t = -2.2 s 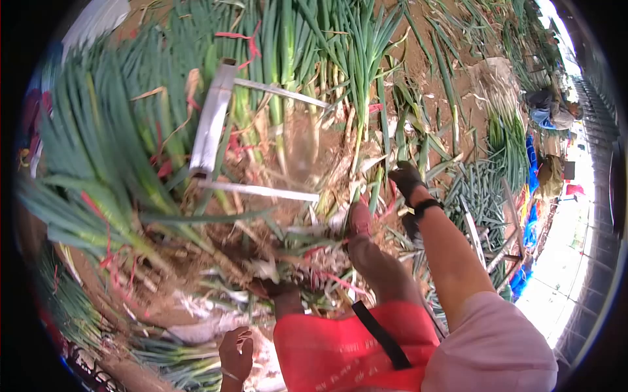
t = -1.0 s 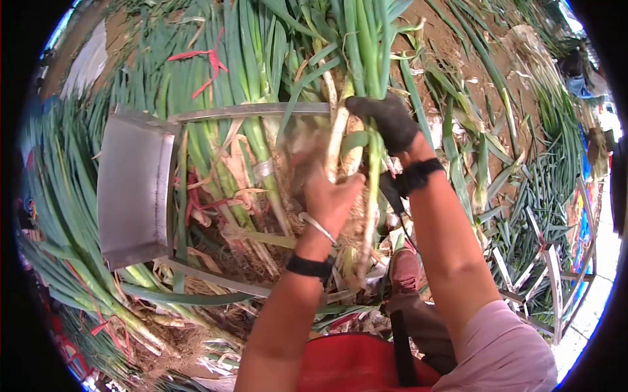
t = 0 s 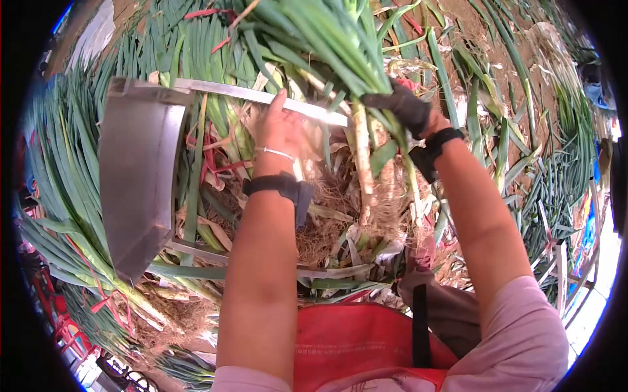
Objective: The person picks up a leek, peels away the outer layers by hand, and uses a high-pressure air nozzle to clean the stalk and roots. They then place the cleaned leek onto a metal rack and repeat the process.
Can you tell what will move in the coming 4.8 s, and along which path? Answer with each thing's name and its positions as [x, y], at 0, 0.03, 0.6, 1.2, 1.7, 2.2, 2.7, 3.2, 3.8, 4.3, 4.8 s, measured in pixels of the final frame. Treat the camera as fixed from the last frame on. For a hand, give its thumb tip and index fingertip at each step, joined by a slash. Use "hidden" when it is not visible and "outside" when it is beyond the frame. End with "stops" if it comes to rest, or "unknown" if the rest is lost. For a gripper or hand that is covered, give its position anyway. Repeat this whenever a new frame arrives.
steel tray with two long arms: [143, 176] [139, 184] [140, 278] [156, 226] [156, 226] [156, 226] [156, 226] [156, 226] [156, 226] [159, 221] hidden
square-tube metal rack frame: [567, 265] [567, 265] [567, 265] [557, 276] [549, 257] [534, 308] [548, 322] [550, 220] [520, 254] stops
bunch of unpeeled leeks: [365, 88] [367, 84] [268, 93] [282, 99] stops
left hand: [277, 91]/[281, 96] [272, 92]/[275, 97] [206, 225]/[210, 208] [244, 304]/[246, 276] outside [484, 370]/[510, 346] [505, 384]/[517, 380] unknown
right hand: [364, 99]/[366, 82] [368, 96]/[366, 81] [291, 135]/[299, 99] unknown

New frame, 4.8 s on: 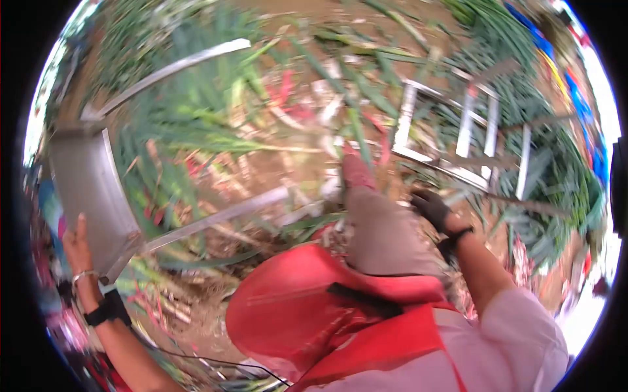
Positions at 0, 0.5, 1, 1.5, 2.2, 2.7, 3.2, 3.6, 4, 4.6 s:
steel tray with two long arms: [96, 194] [263, 100] [309, 78] [334, 60] [324, 76] [346, 70] [381, 75] [390, 78] stops
left hand: [83, 213]/[85, 219] [244, 104]/[232, 107] [295, 79]/[277, 83] [327, 59]/[308, 63] [317, 72]/[300, 79] [341, 67]/[322, 74] [390, 70]/[374, 72] [404, 74]/[387, 75] [401, 76]/[380, 76] [297, 113]/[283, 108]
right hand: [412, 200]/[409, 197] [401, 172]/[403, 166] [433, 156]/[427, 157] [440, 162]/[436, 162] [441, 158]/[436, 158] [443, 162]/[439, 161] [442, 167]/[438, 165] [444, 175]/[443, 169] [455, 168]/[449, 165] [492, 181]/[486, 178]

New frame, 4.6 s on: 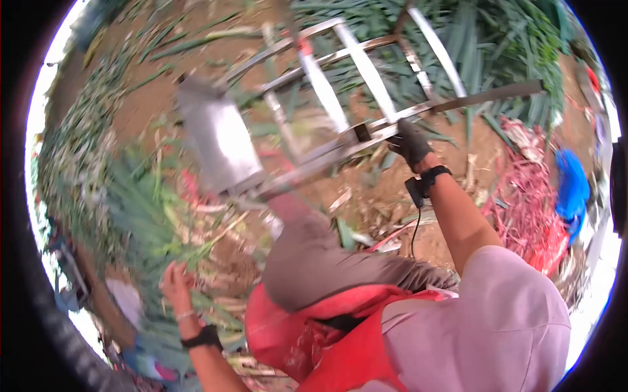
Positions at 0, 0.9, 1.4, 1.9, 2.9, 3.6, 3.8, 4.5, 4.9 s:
square-tube metal rack frame: [361, 78] [360, 81] [329, 81] [332, 93] [351, 85] stops
red plastic tie string: hidden hidden [241, 389] [241, 389] outside outside outside hidden hidden
large thick leek: hidden hidden [224, 360] [224, 360] [224, 360] [224, 360] [224, 360] [238, 346] outside
left hand: [179, 257]/[176, 251] [226, 184]/[219, 181] [195, 347]/[184, 338] unknown
right hand: [402, 120]/[395, 120] [389, 131]/[392, 124] [374, 118]/[369, 110] [362, 56]/[356, 52] [211, 354]/[203, 344] [225, 364]/[218, 358] [217, 348]/[209, 342] [248, 381]/[240, 370] outside

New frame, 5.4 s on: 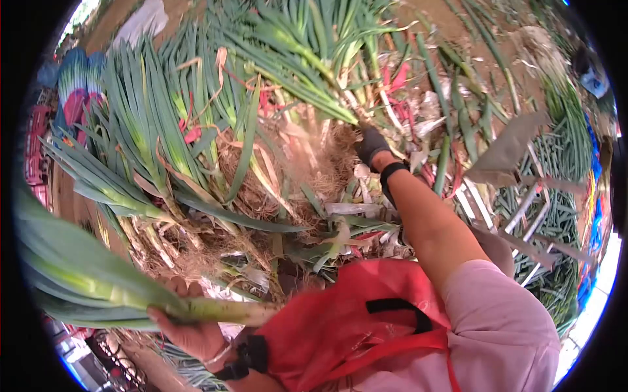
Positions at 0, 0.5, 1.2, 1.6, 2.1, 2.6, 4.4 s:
large thick leek: [167, 304] [187, 339] [180, 271] [114, 185] [159, 276] [246, 172] [176, 143]
thin leek with a dried leaf: hidden hidden [213, 83] [193, 152] [320, 113] stops
left hand: [148, 310]/[151, 276] [141, 303]/[147, 267] [158, 348]/[164, 314] unknown
right hand: [359, 142]/[360, 128] [269, 131]/[283, 118] [220, 307]/[206, 188] unknown

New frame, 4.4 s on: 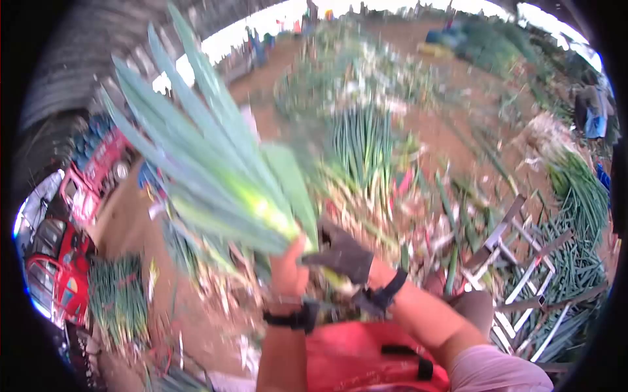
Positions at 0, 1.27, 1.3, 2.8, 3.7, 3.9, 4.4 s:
large thick leek: [285, 223] [198, 338] [205, 341] [150, 282] [212, 315] [251, 320] [287, 308]
outer leek leaf and sheath: hidden [201, 300] [210, 305] [387, 375] hidden hidden hidden
left hand: [299, 239]/[290, 219] [196, 341]/[192, 308] [203, 342]/[197, 310] [125, 259]/[131, 259] [190, 311]/[184, 272] [236, 323]/[226, 296] [319, 331]/[304, 322]
right hand: [303, 261]/[302, 227] [240, 376]/[234, 336] [238, 372]/[232, 334] outside/[426, 388] [268, 359]/[257, 318] [290, 363]/[283, 327] [318, 345]/[316, 322]

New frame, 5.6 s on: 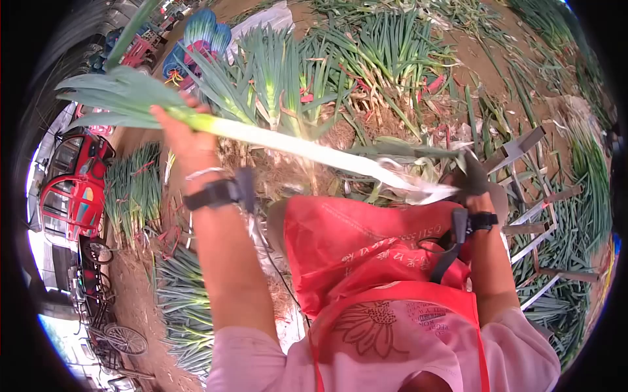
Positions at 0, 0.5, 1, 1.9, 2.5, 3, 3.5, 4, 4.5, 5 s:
large thick leek: [201, 122] [150, 125] [161, 117] [147, 173] [172, 218] [175, 243] [182, 241] [189, 243] [192, 250] [202, 240]
outer leek leaf and sheath: [427, 162] [421, 173] [416, 183] stops
left hand: [153, 110]/[180, 95] [110, 107]/[131, 88] [126, 97]/[140, 89] [121, 159]/[113, 159] [152, 215]/[128, 217] [132, 240]/[136, 205] [137, 240]/[136, 203] [139, 244]/[145, 214] [142, 245]/[153, 227] [130, 253]/[147, 207]
right hand: [465, 149]/[459, 153] [332, 184]/[325, 159] [327, 184]/[328, 156] [325, 189]/[325, 180] [311, 209]/[311, 203] [390, 167]/[395, 168] [334, 224]/[329, 216] [331, 221]/[333, 216] [333, 227]/[332, 220] [338, 223]/[334, 214]

